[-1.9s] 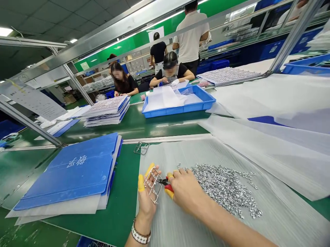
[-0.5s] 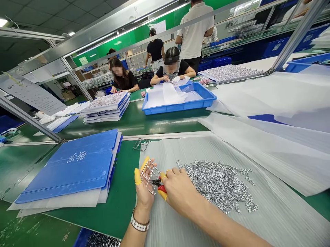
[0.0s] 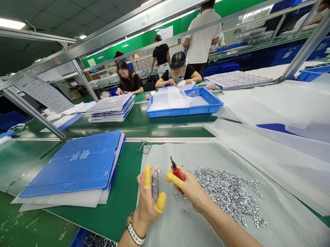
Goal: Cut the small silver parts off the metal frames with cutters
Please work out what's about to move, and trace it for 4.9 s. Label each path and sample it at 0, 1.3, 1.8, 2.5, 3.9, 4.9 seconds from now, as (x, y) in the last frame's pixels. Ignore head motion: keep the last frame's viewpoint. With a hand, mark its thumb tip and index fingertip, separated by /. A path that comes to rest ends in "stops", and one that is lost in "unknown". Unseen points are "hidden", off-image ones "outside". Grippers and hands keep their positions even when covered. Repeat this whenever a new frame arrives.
red-handled cutters: (177, 172) (161, 188) (159, 187) (162, 181) (163, 184) (159, 191)
silver metal frame: (155, 185) (152, 185) (152, 185) (152, 186) (150, 183) (148, 182)
left hand: (162, 190)/(151, 166) (138, 169)/(154, 166) (138, 170)/(154, 166) (138, 170)/(155, 167) (135, 169)/(152, 164) (132, 168)/(148, 163)
right hand: (167, 176)/(170, 179) (160, 189)/(161, 177) (159, 189)/(163, 185) (163, 182)/(168, 180) (165, 187)/(169, 183) (160, 193)/(164, 187)

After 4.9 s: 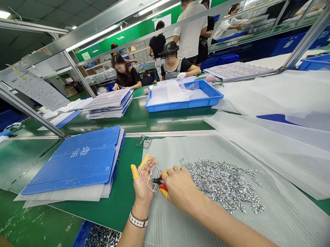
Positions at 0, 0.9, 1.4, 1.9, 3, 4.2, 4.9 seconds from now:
red-handled cutters: (160, 183) (164, 182) (163, 179) (161, 179) (173, 182) (174, 175) (180, 184)
silver metal frame: (150, 176) (141, 177) (120, 209) (100, 239) hidden hidden hidden
small silver part: hidden hidden hidden hidden (156, 185) (165, 180) (166, 181)
left hand: (133, 163)/(149, 157) (124, 168)/(139, 158) outside/(72, 238) (88, 238)/(91, 229) (153, 188)/(155, 185) (167, 181)/(163, 180) (166, 183)/(165, 180)
right hand: (162, 185)/(165, 180) (167, 183)/(170, 181) (165, 182)/(165, 181) (165, 183)/(163, 181) (175, 186)/(170, 181) (166, 179)/(166, 170) (182, 186)/(178, 181)

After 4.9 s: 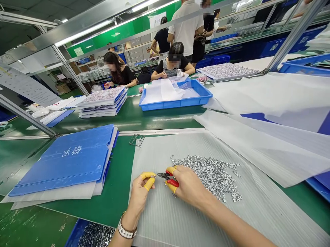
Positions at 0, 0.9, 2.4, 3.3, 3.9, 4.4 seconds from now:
red-handled cutters: (169, 178) (168, 182) (173, 178) (172, 178) (172, 180) (178, 172)
left hand: (155, 178)/(155, 175) (155, 181)/(157, 178) (158, 177)/(157, 174) (161, 177)/(164, 174) (160, 178)/(165, 176) (167, 183)/(172, 179)
right hand: (170, 180)/(167, 176) (172, 183)/(168, 177) (178, 181)/(177, 182) (176, 179)/(172, 175) (177, 181)/(173, 177) (179, 175)/(175, 170)

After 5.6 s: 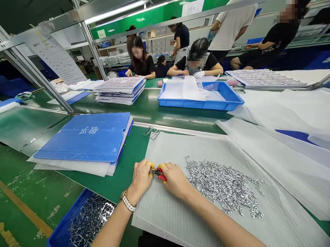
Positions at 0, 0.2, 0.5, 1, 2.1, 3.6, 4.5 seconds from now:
red-handled cutters: (159, 174) (167, 173) (166, 194) (173, 176) (174, 168) (187, 172) (186, 178)
small silver part: (153, 171) (155, 169) (155, 167) (156, 166) (168, 173) (172, 167) (176, 174)
left hand: (148, 171)/(154, 169) (151, 169)/(154, 168) (150, 168)/(153, 168) (153, 165)/(153, 164) (166, 173)/(166, 170) (170, 169)/(170, 168) (172, 173)/(175, 173)
right hand: (167, 175)/(161, 171) (172, 176)/(167, 173) (178, 193)/(172, 192) (176, 182)/(169, 176) (175, 174)/(170, 169) (188, 175)/(185, 170) (191, 179)/(186, 172)

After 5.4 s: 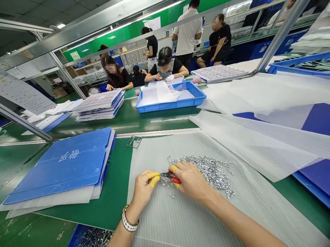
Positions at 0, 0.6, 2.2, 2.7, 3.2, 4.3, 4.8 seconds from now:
red-handled cutters: (172, 177) (169, 180) hidden hidden hidden (157, 171) (160, 171)
silver metal frame: (134, 142) (134, 142) (134, 143) (134, 143) (135, 148) (140, 182) (140, 180)
left hand: (159, 176)/(162, 175) (160, 179)/(163, 178) (133, 147)/(136, 146) (135, 147)/(133, 147) (134, 159)/(139, 158) (132, 167)/(143, 161) (127, 165)/(142, 160)

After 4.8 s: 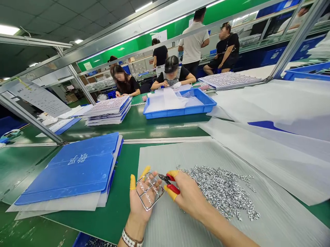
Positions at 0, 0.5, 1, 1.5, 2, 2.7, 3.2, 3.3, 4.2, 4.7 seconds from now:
red-handled cutters: (169, 182) (151, 216) (157, 202) (168, 181) (165, 184) (165, 183) (167, 184) (166, 185) (161, 188) (162, 188)
silver metal frame: (150, 190) (147, 189) (148, 182) (148, 188) (153, 191) (154, 192) (155, 192) (154, 189) stops
left hand: (135, 173)/(150, 168) (134, 175)/(144, 171) (135, 177)/(142, 169) (131, 171)/(149, 165) (139, 174)/(155, 172) (140, 177)/(157, 173) (142, 175)/(158, 173) (141, 174)/(158, 172) (142, 176)/(155, 170) (144, 176)/(156, 171)
right hand: (169, 187)/(166, 181) (160, 209)/(152, 206) (166, 199)/(156, 194) (160, 184)/(162, 182) (166, 185)/(168, 183) (166, 185)/(168, 182) (169, 186)/(171, 183) (167, 188)/(170, 184) (162, 190)/(164, 185) (167, 189)/(166, 187)

